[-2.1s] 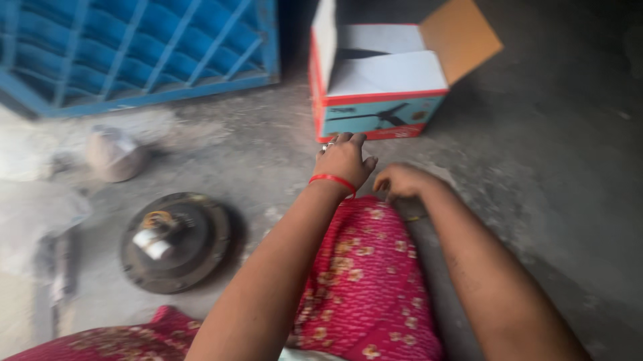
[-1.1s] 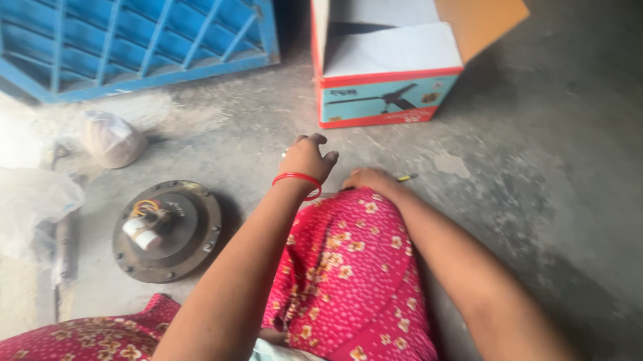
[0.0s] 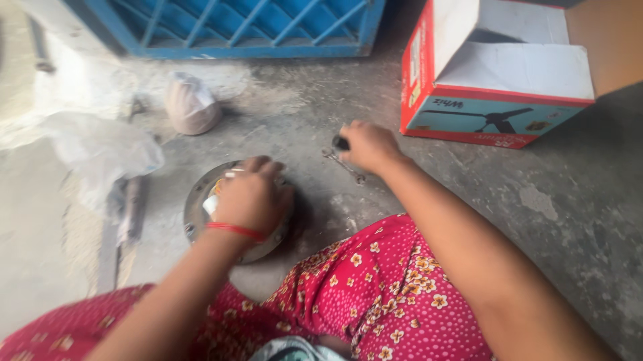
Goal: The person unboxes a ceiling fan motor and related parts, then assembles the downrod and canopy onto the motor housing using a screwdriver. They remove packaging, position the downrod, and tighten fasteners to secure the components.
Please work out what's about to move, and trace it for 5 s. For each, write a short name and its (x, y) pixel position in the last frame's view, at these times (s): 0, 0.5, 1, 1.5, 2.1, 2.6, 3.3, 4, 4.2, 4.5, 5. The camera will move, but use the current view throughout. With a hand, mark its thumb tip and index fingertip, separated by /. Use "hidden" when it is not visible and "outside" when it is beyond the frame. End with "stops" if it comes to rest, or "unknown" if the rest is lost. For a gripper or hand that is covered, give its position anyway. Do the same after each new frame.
round dark ceiling fan motor with white capacitor: (233, 211) (233, 211) (238, 227) (245, 207) (264, 183) (259, 185) stops
black-handled screwdriver with yellow band: (345, 144) (280, 154) (306, 183) (299, 217) (309, 189) (316, 176) (322, 157) (348, 174) (341, 178) (333, 172) (344, 149)
left hand: (286, 193)/(278, 172) (188, 228)/(162, 201) (224, 276)/(195, 181) (234, 252)/(184, 182) (255, 222)/(200, 162) (246, 226)/(197, 168) (253, 222)/(220, 172) (257, 222)/(241, 174) (258, 220)/(242, 173) (257, 215)/(245, 182) (278, 222)/(259, 177)
right hand: (342, 159)/(346, 142) (293, 133)/(315, 97) (307, 145)/(316, 154) (287, 176)/(294, 189) (300, 151)/(307, 164) (305, 150)/(318, 164) (331, 133)/(349, 114) (338, 162)/(347, 141) (337, 163)/(341, 137) (339, 156)/(338, 132) (355, 137)/(357, 109)

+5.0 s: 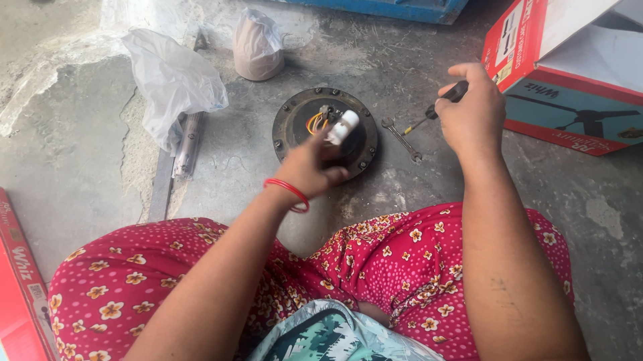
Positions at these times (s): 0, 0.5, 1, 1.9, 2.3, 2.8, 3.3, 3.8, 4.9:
black-handled screwdriver with yellow band: (433, 110) (432, 106) (429, 130) (422, 136) stops
translucent white plastic bag: (174, 85) (174, 85) (174, 85) (174, 85) (159, 76) (201, 51) (356, 97) (441, 155) (424, 170)
left hand: (344, 173)/(332, 125) (320, 149)/(307, 120) (322, 155)/(305, 115) (179, 118)/(96, 69) (129, 79)/(129, 80) (171, 62)/(200, 60) (263, 104)/(271, 98) (279, 120)/(281, 115) (395, 167)/(389, 148)
right hand: (442, 101)/(453, 71) (436, 110)/(436, 98) (418, 150)/(419, 142) (347, 136)/(347, 118) (346, 132)/(347, 117) (307, 125)/(294, 125) (429, 79)/(381, 89) (478, 116)/(487, 123) (435, 154)/(438, 149)

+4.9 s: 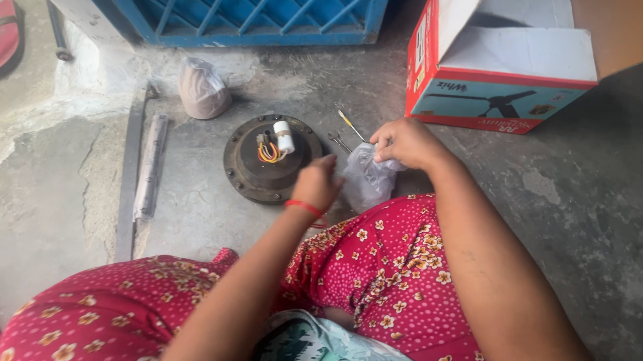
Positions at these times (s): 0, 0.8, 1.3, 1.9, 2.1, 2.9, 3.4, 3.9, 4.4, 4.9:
translucent white plastic bag: (370, 175) (371, 156) (355, 159) (390, 81) (424, 71) (438, 126) (461, 150) (417, 125) (359, 124) (310, 112)
left hand: (344, 177)/(337, 159) (352, 138)/(343, 132) (320, 132)/(317, 126) (325, 118)/(309, 103) (336, 132)/(322, 115) (344, 162)/(339, 142) (308, 163)/(304, 144) (322, 165)/(322, 147) (325, 146)/(315, 140) (285, 123)/(284, 123)
right hand: (378, 159)/(380, 153) (398, 125)/(401, 119) (385, 150)/(389, 118) (451, 79)/(452, 74) (482, 76)/(480, 76) (481, 99)/(484, 75) (402, 157)/(405, 138) (442, 119)/(445, 105) (387, 122)/(377, 117) (367, 158)/(380, 160)

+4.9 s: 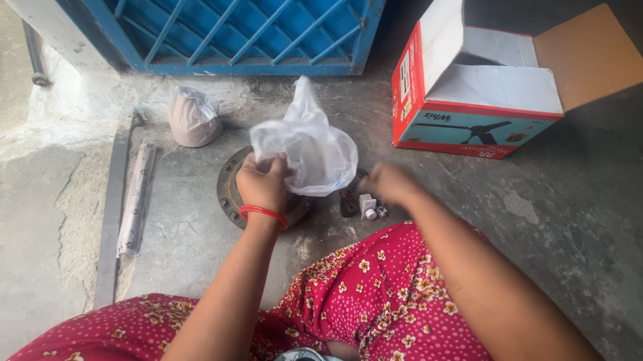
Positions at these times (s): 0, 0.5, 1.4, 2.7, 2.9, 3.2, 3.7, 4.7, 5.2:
black-handled screwdriver with yellow band: (360, 174) (360, 174) (360, 174) (360, 174) (360, 174) (360, 174) (360, 174) (383, 147) (390, 152)
translucent white plastic bag: (306, 145) (325, 155) (401, 95) (344, 133) stops
white fan regulator with knob: (368, 207) (376, 211) hidden (366, 127) (366, 127) (366, 127) (366, 127) hidden hidden
left hand: (283, 157)/(281, 157) (295, 160)/(293, 168) (326, 178)/(324, 171) (306, 189)/(302, 178) (305, 185)/(301, 176) (309, 183)/(304, 173) (310, 182)/(305, 175) (163, 197)/(160, 188) (151, 223)/(131, 223)
right hand: (361, 187)/(373, 189) (378, 196)/(363, 201) (380, 149)/(408, 103) (392, 176)/(373, 168) (383, 187)/(374, 179) (374, 186)/(371, 182) (370, 162)/(376, 162) (382, 142)/(398, 119) (402, 113)/(400, 115)

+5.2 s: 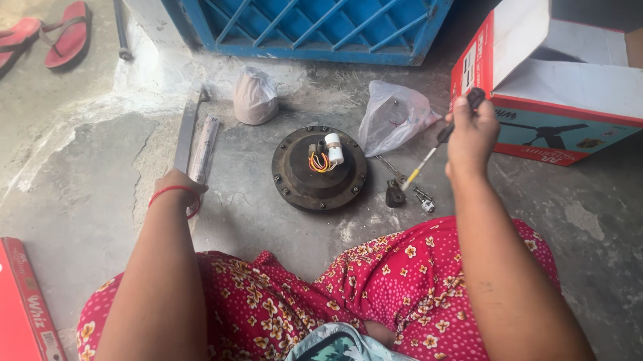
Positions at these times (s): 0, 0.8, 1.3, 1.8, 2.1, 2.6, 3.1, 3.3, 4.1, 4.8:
black-handled screwdriver with yellow band: (443, 137) (430, 140) (402, 164) (386, 169) (392, 163) (364, 183) (339, 194) (331, 196) (372, 186) (383, 179)
beige metal downrod: (201, 162) (204, 158) (279, 115) (365, 141) (390, 140) (358, 134) (329, 116) (311, 123) (273, 150) (279, 145)
narrow printed plastic sleeve: (201, 162) (204, 158) (279, 115) (364, 141) (390, 140) (357, 137) (327, 146) (313, 152) (305, 164) (310, 157)
left hand: (205, 188)/(187, 187) (213, 185)/(209, 192) (273, 145)/(284, 143) (342, 211)/(342, 190) (350, 209)/(354, 187) (344, 205)/(348, 181) (313, 186)/(314, 135) (315, 184)/(316, 138) (263, 132)/(268, 122) (282, 146)/(281, 131)
right hand: (460, 99)/(458, 101) (439, 104)/(437, 103) (390, 140)/(387, 135) (367, 148)/(356, 133) (369, 144)/(366, 138) (330, 178)/(335, 172) (315, 194)/(318, 174) (309, 198)/(313, 176) (338, 196)/(336, 172) (342, 183)/(345, 165)

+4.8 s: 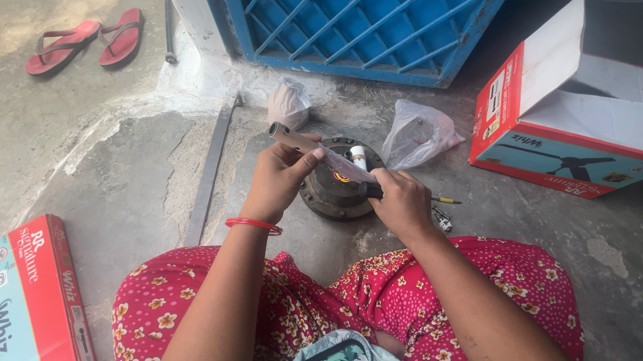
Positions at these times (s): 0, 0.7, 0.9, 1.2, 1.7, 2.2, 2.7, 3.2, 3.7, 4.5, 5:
black-handled screwdriver with yellow band: (410, 195) (424, 179) (437, 176) (525, 152) (421, 165) (443, 168) (420, 166) (410, 167) (407, 167) (395, 173) (385, 185)
beige metal downrod: (323, 154) (325, 149) (318, 143) (274, 136) (323, 145) (285, 126) (308, 123) (329, 109) (319, 106) (324, 98) (336, 92)
narrow printed plastic sleeve: (347, 167) (350, 155) (364, 154) (485, 113) (468, 147) stops
left hand: (320, 155)/(319, 141) (305, 141)/(309, 136) (282, 130)/(289, 131) (231, 132)/(243, 135) (275, 147)/(290, 151) (267, 115)/(260, 103) (307, 115)/(302, 105) (332, 99)/(321, 87) (318, 93)/(307, 80) (338, 126)/(334, 110) (342, 133)/(341, 116)
right hand: (370, 195)/(374, 178) (382, 175)/(388, 161) (398, 170)/(404, 157) (499, 155)/(520, 147) (393, 159)/(398, 140) (420, 144)/(421, 139) (398, 153)/(400, 147) (392, 158)/(392, 153) (387, 159)/(388, 153) (381, 174)/(389, 160) (372, 193)/(378, 174)

